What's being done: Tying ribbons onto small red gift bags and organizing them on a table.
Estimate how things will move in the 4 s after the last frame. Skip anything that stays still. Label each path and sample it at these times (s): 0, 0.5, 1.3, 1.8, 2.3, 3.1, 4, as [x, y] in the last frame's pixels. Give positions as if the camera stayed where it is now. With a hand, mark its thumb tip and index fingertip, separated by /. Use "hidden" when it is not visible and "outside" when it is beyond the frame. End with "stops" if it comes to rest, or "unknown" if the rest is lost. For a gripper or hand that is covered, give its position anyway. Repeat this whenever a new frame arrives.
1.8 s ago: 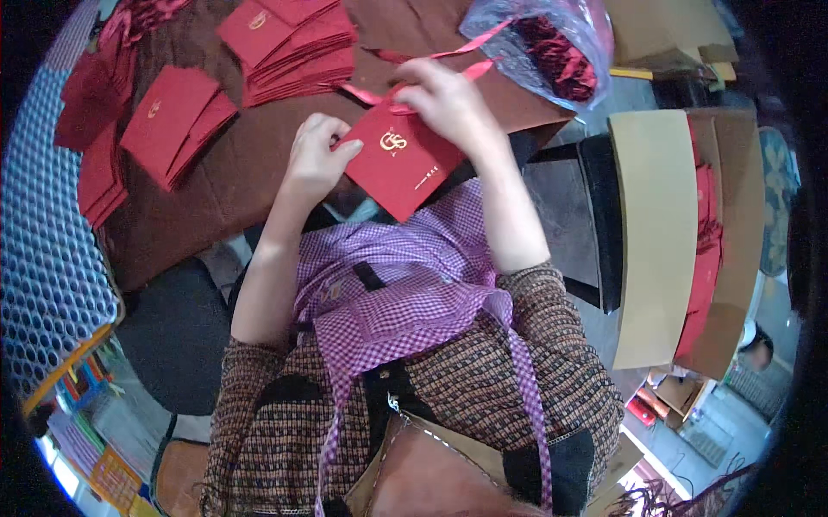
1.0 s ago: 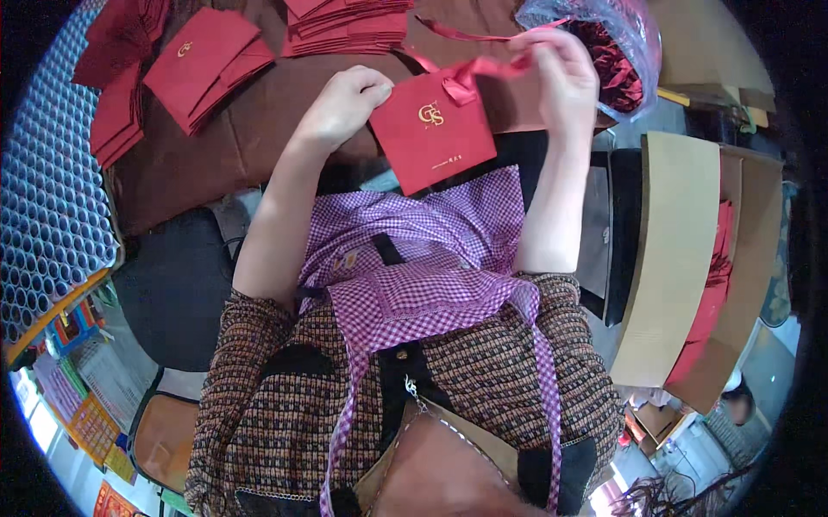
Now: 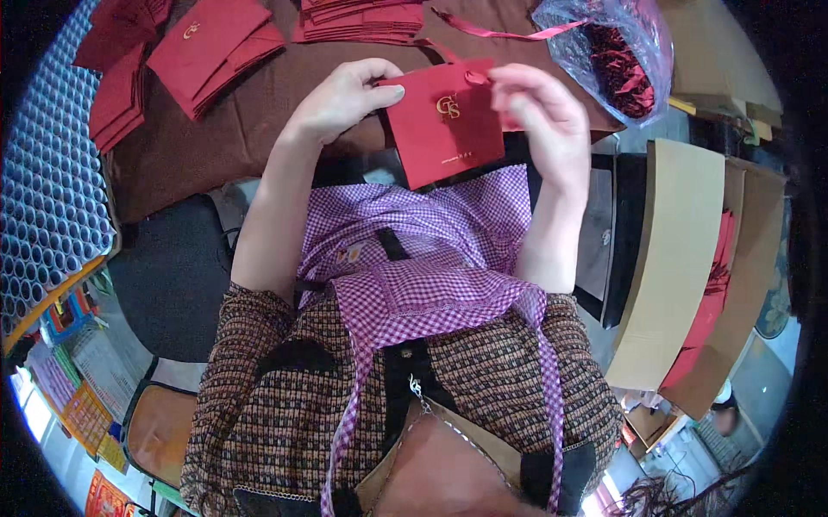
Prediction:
red gift bag with gold logo: [445, 121] [433, 127] [426, 125] [429, 127] [443, 132] [455, 137] [463, 144]
red satin ribbon: [471, 75] [447, 53] [459, 55] [466, 62] [454, 62] [447, 93] [484, 105]
left hand: [401, 92]/[405, 88] [408, 97]/[411, 86] [409, 99]/[412, 83] [415, 99]/[416, 88] [408, 104]/[409, 92] [415, 115]/[416, 108] [414, 114]/[417, 120]
right hand: [507, 98]/[498, 74] [433, 94]/[439, 89] [430, 92]/[438, 88] [429, 95]/[439, 89] [449, 96]/[448, 82] [484, 96]/[469, 70] [505, 110]/[479, 90]

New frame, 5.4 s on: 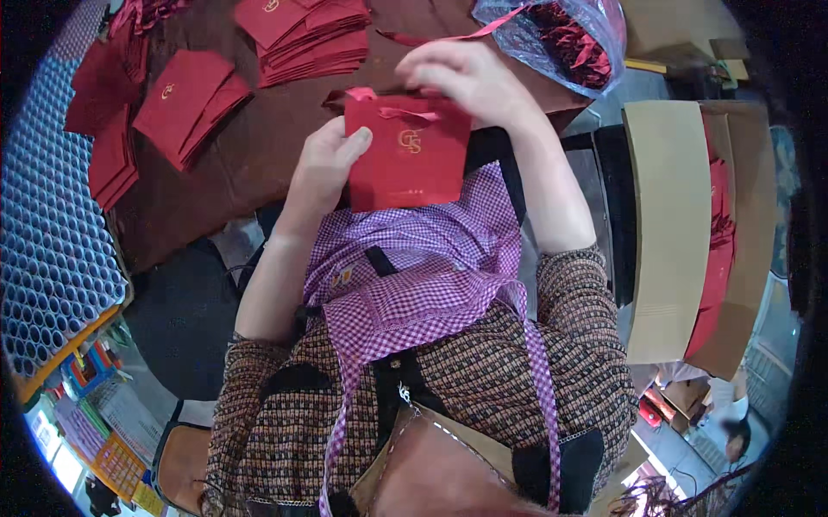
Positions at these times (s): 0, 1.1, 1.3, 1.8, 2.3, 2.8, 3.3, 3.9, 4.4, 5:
red gift bag with gold logo: [406, 153] [381, 122] [425, 109] [410, 116] [382, 132] [380, 133] [383, 131] [378, 137] stops
red satin ribbon: [388, 106] [360, 69] [337, 35] [357, 45] [353, 68] [351, 68] [354, 62] [364, 64] stops
red satin ribbon: [466, 36] [466, 36] [466, 36] [466, 36] [466, 36] [457, 45] [474, 37] [469, 69] stops
left hand: [371, 133]/[383, 121] [355, 93]/[356, 64] [352, 87]/[354, 60] [362, 91]/[362, 79] [343, 100]/[341, 89] [346, 101]/[344, 92] [354, 98]/[356, 96] [369, 102]/[361, 97] [368, 102]/[362, 96] [374, 106]/[376, 96]
right hand: [416, 75]/[408, 76] [399, 200]/[383, 130] [440, 167]/[439, 107] [456, 122]/[435, 95] [536, 45]/[534, 37] [506, 37]/[502, 29] [414, 46]/[416, 39] [402, 98]/[408, 95] [393, 99]/[400, 96] [404, 102]/[410, 99]

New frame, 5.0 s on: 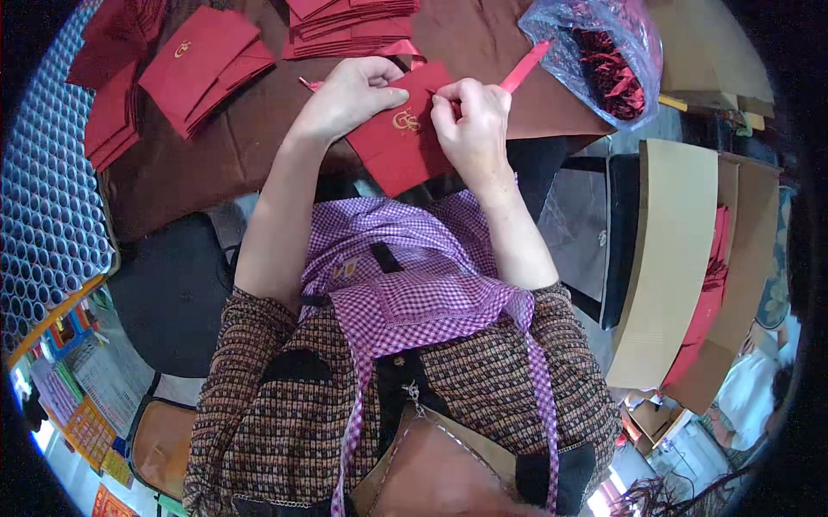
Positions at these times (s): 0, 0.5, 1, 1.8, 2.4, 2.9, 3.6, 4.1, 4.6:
red gift bag with gold logo: [405, 133] [405, 137] [404, 140] [403, 144] [410, 143] stops
red satin ribbon: [405, 49] [407, 52] [409, 54] [407, 55] [406, 59] [419, 69] stops
red satin ribbon: [510, 83] [509, 85] [509, 85] [499, 98] [440, 113] [439, 119] [438, 122] [435, 117] [434, 109]
left hand: [406, 98]/[408, 88] [412, 98]/[412, 88] [411, 100]/[407, 87] [409, 100]/[412, 88] [406, 104]/[408, 91] [417, 102]/[420, 98] [420, 102]/[415, 110] [418, 103]/[414, 112] [415, 94]/[414, 103]
right hand: [438, 100]/[445, 98] [435, 99]/[443, 98] [433, 97]/[439, 96] [427, 97]/[431, 97] [438, 96]/[434, 84] [439, 102]/[441, 98] stops

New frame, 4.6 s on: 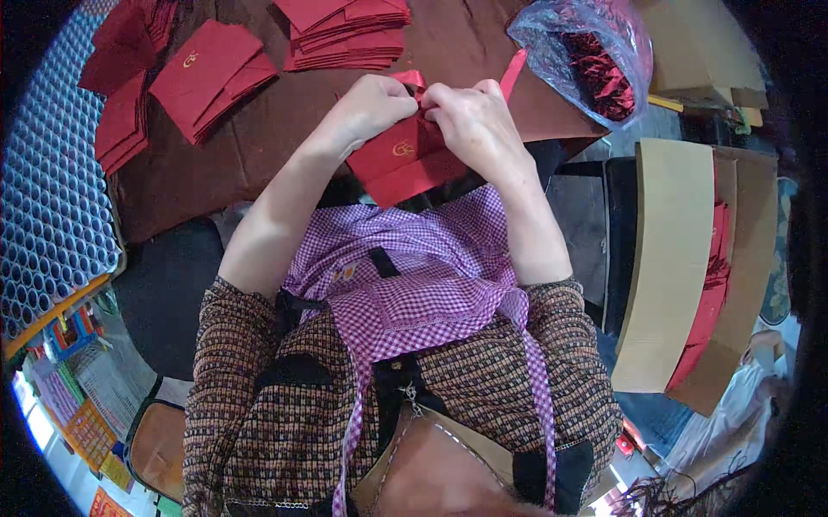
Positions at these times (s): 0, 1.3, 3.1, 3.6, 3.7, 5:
red gift bag with gold logo: [406, 153] [430, 145] [405, 152] [393, 146] [391, 149] [408, 146]
red satin ribbon: [410, 78] [431, 63] [429, 60] [448, 62] [448, 61] hidden
red satin ribbon: [426, 116] [461, 102] [409, 82] [417, 77] [417, 76] [404, 79]
left hand: [409, 103]/[408, 112] [375, 128]/[379, 105] [386, 117]/[383, 103] [386, 117]/[385, 105] [387, 116]/[385, 104] [381, 114]/[373, 119]
right hand: [439, 110]/[437, 106] [462, 89]/[456, 87] [409, 117]/[416, 113] [408, 119]/[411, 115] [407, 117]/[409, 114] [406, 122]/[404, 120]

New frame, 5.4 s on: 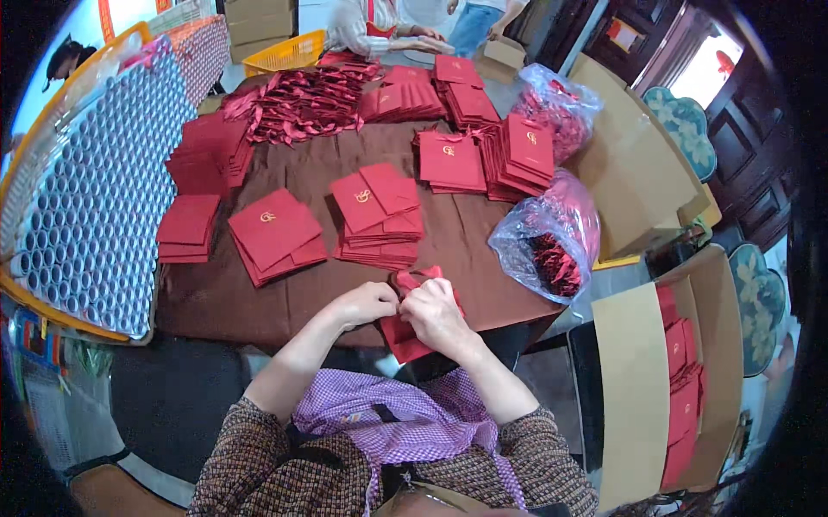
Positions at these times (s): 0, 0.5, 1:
red satin ribbon: [408, 282] [407, 294] [394, 320]
left hand: [393, 311]/[395, 312] [396, 315]/[395, 318] [381, 295]/[386, 299]
right hand: [409, 314]/[408, 314] [412, 319]/[410, 317] [415, 335]/[413, 335]

